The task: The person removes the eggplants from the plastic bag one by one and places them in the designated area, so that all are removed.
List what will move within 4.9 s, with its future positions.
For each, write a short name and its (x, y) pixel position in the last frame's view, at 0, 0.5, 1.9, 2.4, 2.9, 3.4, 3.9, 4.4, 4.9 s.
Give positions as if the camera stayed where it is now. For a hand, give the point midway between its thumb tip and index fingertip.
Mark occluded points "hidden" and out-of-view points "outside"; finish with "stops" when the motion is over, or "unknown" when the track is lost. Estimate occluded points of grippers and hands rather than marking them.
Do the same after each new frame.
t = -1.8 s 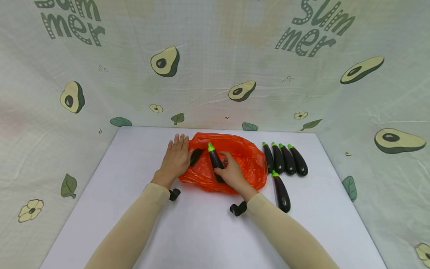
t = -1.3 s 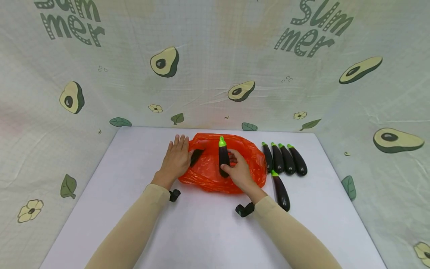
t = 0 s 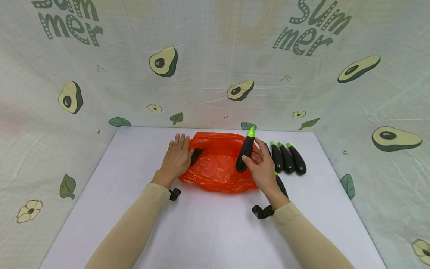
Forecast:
dark purple eggplant with green stem: (246, 151) (262, 153) (295, 188) (294, 190) (293, 189) (293, 190) (289, 184) stops
right hand: (251, 148) (269, 148) (297, 183) (296, 186) (296, 187) (296, 186) (296, 181) (267, 160) (221, 153)

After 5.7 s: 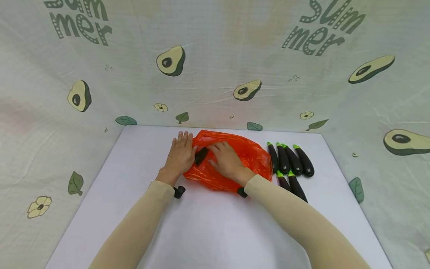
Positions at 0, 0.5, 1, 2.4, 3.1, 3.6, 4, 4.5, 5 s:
dark purple eggplant with green stem: (201, 155) (198, 157) hidden (219, 159) (218, 157) (217, 156) (218, 156) (218, 156) (222, 159)
right hand: (208, 155) (201, 158) (198, 160) (226, 166) (216, 153) (214, 153) (218, 151) (219, 152) (221, 154)

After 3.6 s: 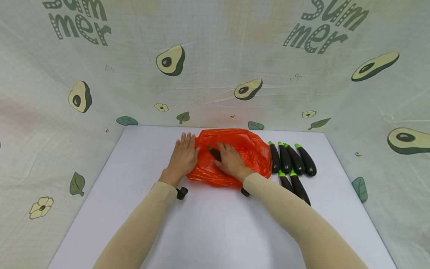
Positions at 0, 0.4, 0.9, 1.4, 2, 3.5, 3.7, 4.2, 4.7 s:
dark purple eggplant with green stem: (218, 156) (219, 156) (219, 156) (223, 159) (231, 152) (290, 162) (303, 164) (319, 183) (319, 196)
right hand: (215, 152) (219, 151) (220, 151) (222, 153) (233, 145) (295, 154) (308, 157) (321, 176) (321, 189)

